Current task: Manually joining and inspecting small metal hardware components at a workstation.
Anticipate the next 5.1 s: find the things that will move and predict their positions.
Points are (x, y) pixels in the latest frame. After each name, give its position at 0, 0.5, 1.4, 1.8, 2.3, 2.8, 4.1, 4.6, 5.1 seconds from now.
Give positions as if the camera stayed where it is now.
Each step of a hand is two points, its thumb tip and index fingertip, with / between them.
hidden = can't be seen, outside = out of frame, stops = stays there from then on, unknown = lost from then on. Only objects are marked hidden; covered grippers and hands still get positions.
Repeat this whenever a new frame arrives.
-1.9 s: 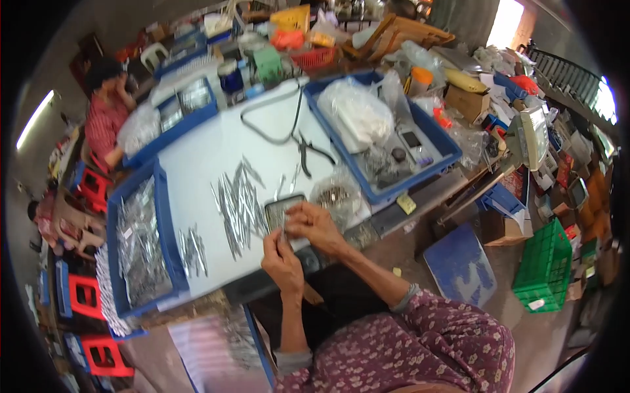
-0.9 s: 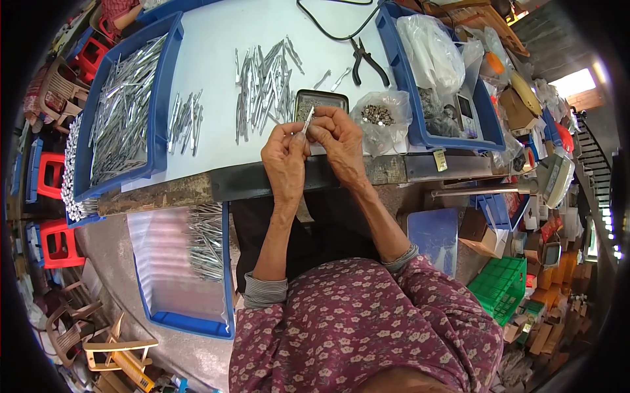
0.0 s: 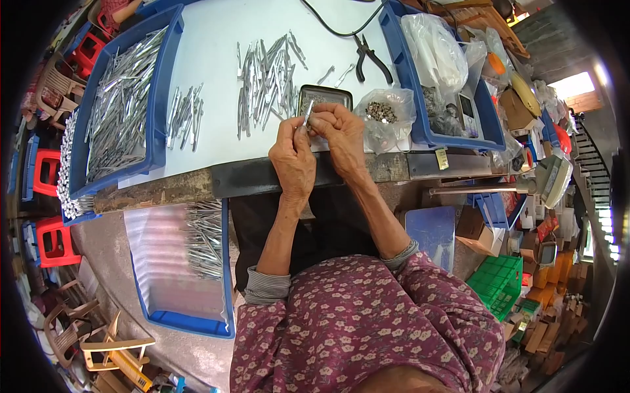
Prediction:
slim silver metal clip: (307, 115) (304, 113) (297, 114) (303, 117) (303, 121) (302, 124) (295, 201) (293, 200) (303, 189)
left hand: (301, 129)/(303, 122) (298, 126)/(302, 122) (295, 127)/(298, 122) (296, 127)/(299, 121) (300, 127)/(302, 123) (299, 133)/(302, 127) (294, 211)/(294, 205) (293, 210)/(293, 205) (298, 207)/(299, 197)
right hand: (315, 119)/(314, 111) (311, 118)/(308, 113) (308, 111)/(302, 108) (314, 109)/(303, 107) (313, 102)/(305, 112) (312, 110)/(303, 121) (300, 213)/(293, 206) (299, 210)/(294, 205) (303, 199)/(306, 200)

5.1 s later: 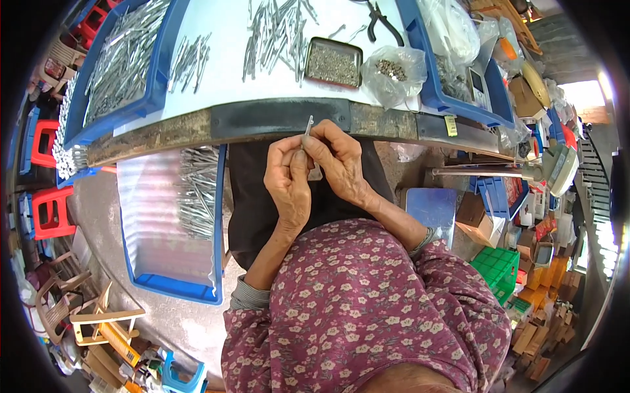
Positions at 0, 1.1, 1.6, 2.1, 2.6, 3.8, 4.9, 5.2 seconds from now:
slim silver metal clip: (307, 132) (321, 79) (316, 81) (179, 49) hidden hidden hidden hidden
left hand: (300, 150)/(302, 141) (314, 87)/(314, 84) (307, 92)/(306, 82) (190, 67)/(188, 52) (238, 53)/(239, 47) (231, 62)/(225, 45) (231, 56)/(233, 50) (231, 55)/(233, 50)
right hand: (306, 142)/(309, 145) (323, 74)/(327, 92) (320, 79)/(324, 95) (307, 86)/(315, 100) (309, 84)/(318, 98) (364, 50)/(355, 44) (401, 77)/(403, 68) (389, 74)/(389, 67)

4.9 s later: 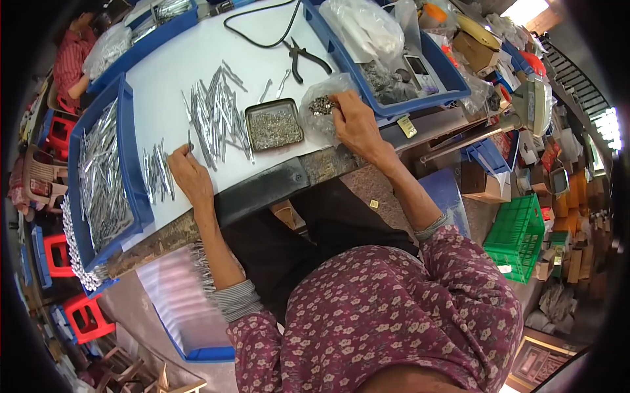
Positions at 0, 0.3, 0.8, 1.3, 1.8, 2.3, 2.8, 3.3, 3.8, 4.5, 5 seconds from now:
slim silver metal clip: (189, 143) (189, 144) (196, 144) (205, 153) (202, 148) (223, 138) (255, 117) (249, 120) (252, 120) (259, 124) (245, 121)
left hand: (188, 155)/(188, 149) (188, 155)/(188, 149) (193, 155)/(194, 149) (203, 159)/(202, 153) (198, 156)/(199, 149) (221, 145)/(222, 137) (252, 130)/(252, 124) (257, 124)/(253, 118) (256, 130)/(253, 121) (260, 132)/(259, 122) (253, 129)/(250, 119)
right hand: (338, 109)/(336, 99) (327, 109)/(324, 103) (285, 126)/(283, 119) (278, 141)/(269, 134) (279, 136)/(274, 129) (270, 133)/(270, 127) (266, 123)/(268, 119) (263, 124)/(264, 122) (270, 132)/(269, 127) (268, 137)/(269, 136) (273, 132)/(272, 138)

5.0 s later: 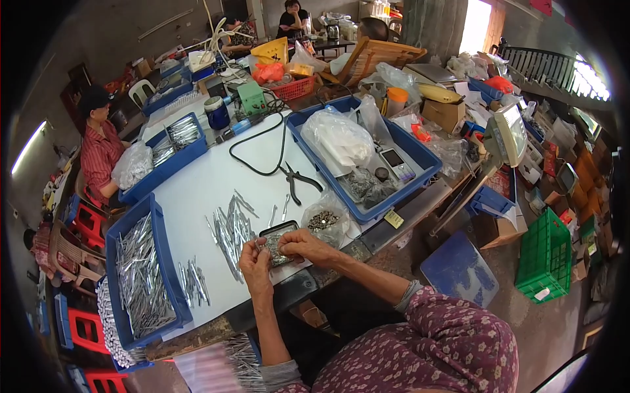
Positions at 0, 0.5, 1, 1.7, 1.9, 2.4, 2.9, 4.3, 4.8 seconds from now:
slim silver metal clip: (259, 244) (272, 249) stops
left hand: (266, 250)/(263, 242) (273, 250)/(271, 245) stops

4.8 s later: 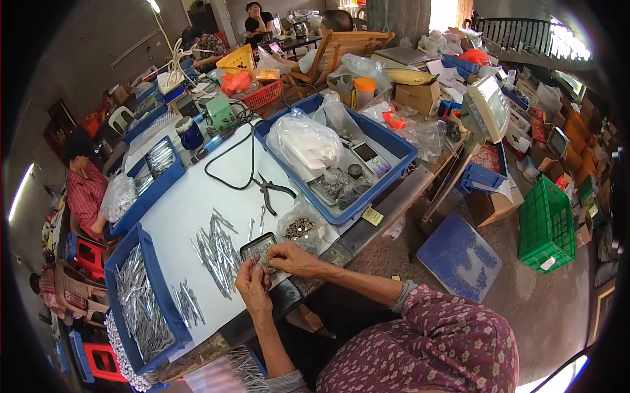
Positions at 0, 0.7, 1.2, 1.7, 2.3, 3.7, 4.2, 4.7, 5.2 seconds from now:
left hand: (257, 264)/(258, 257) (259, 263)/(257, 257) (263, 261)/(261, 255) (258, 263)/(258, 259) (240, 264)/(239, 263) (264, 270)/(262, 267) (263, 267)/(263, 265) stops
right hand: (271, 263)/(274, 265) (271, 262)/(274, 264) (274, 258)/(275, 259) (265, 257)/(267, 260) (268, 251)/(266, 254) (265, 261)/(267, 262) (268, 259)/(271, 261) stops

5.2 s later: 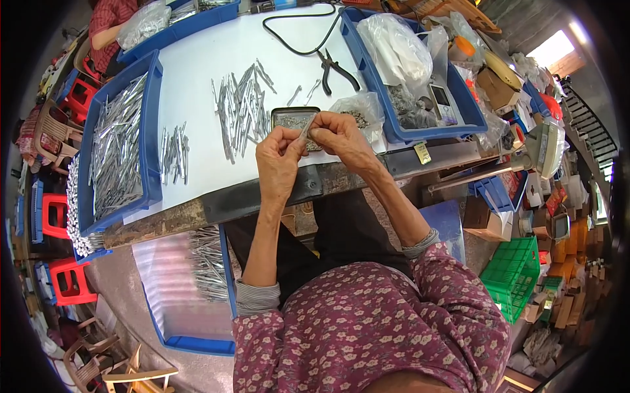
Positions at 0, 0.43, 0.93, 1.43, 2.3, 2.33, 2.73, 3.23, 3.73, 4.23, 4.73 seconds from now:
slim silver metal clip: (306, 128) (306, 127) (307, 127) (302, 125) (307, 125) (310, 124) (300, 130) (293, 142) (293, 147) stops
left hand: (304, 138)/(304, 140) (303, 139)/(303, 139) (301, 136)/(299, 136) (300, 137)/(304, 139) (303, 140)/(302, 133) (303, 141)/(302, 134) (300, 136)/(302, 133) (297, 144)/(299, 144) (293, 152)/(294, 146) stops
right hand: (314, 133)/(313, 138) (311, 131)/(311, 136) (314, 128)/(312, 134) (311, 110)/(307, 120) (318, 110)/(319, 123) (321, 109)/(321, 122) (359, 119)/(356, 111) (347, 134)/(347, 127) stops

